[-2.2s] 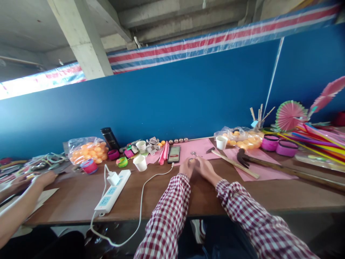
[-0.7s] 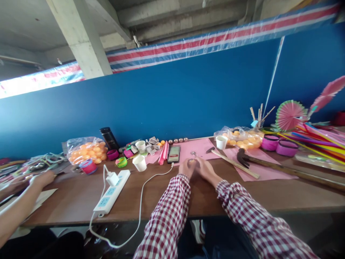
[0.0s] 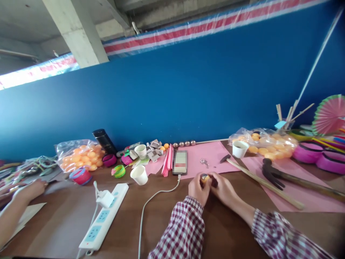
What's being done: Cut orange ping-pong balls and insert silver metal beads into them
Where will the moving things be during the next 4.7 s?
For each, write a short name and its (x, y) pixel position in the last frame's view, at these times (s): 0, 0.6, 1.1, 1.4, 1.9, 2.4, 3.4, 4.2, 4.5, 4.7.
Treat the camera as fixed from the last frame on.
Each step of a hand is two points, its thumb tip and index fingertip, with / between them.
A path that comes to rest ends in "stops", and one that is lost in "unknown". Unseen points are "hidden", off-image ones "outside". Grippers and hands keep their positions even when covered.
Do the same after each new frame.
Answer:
small hammer with light wooden handle: (259, 180) (259, 180) (259, 180) (259, 180) (259, 180) (259, 180) (259, 180) (259, 180) (256, 177) (251, 176)
right hand: (210, 184)/(206, 177) (210, 184)/(206, 175) (209, 185)/(206, 176) (209, 185)/(205, 175) (209, 185)/(206, 176) (210, 183)/(205, 175) (214, 188)/(207, 177) (236, 184)/(234, 174) (253, 183)/(252, 176) (250, 179)/(247, 175)

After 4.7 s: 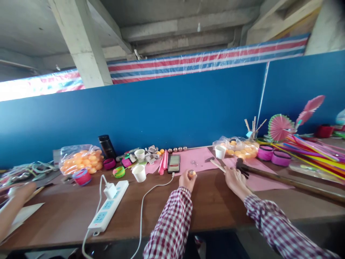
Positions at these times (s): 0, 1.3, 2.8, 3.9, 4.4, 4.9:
small hammer with light wooden handle: (229, 172) (218, 172) stops
right hand: (226, 172)/(225, 170) (216, 171)/(216, 172) stops

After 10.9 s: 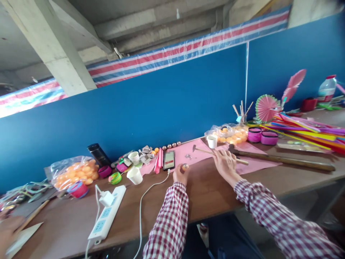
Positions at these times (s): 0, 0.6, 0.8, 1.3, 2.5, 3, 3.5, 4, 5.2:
small hammer with light wooden handle: (219, 155) (231, 160) stops
right hand: (214, 155)/(214, 152) (224, 156)/(223, 159) (222, 158)/(220, 159) (215, 156)/(212, 153) unknown

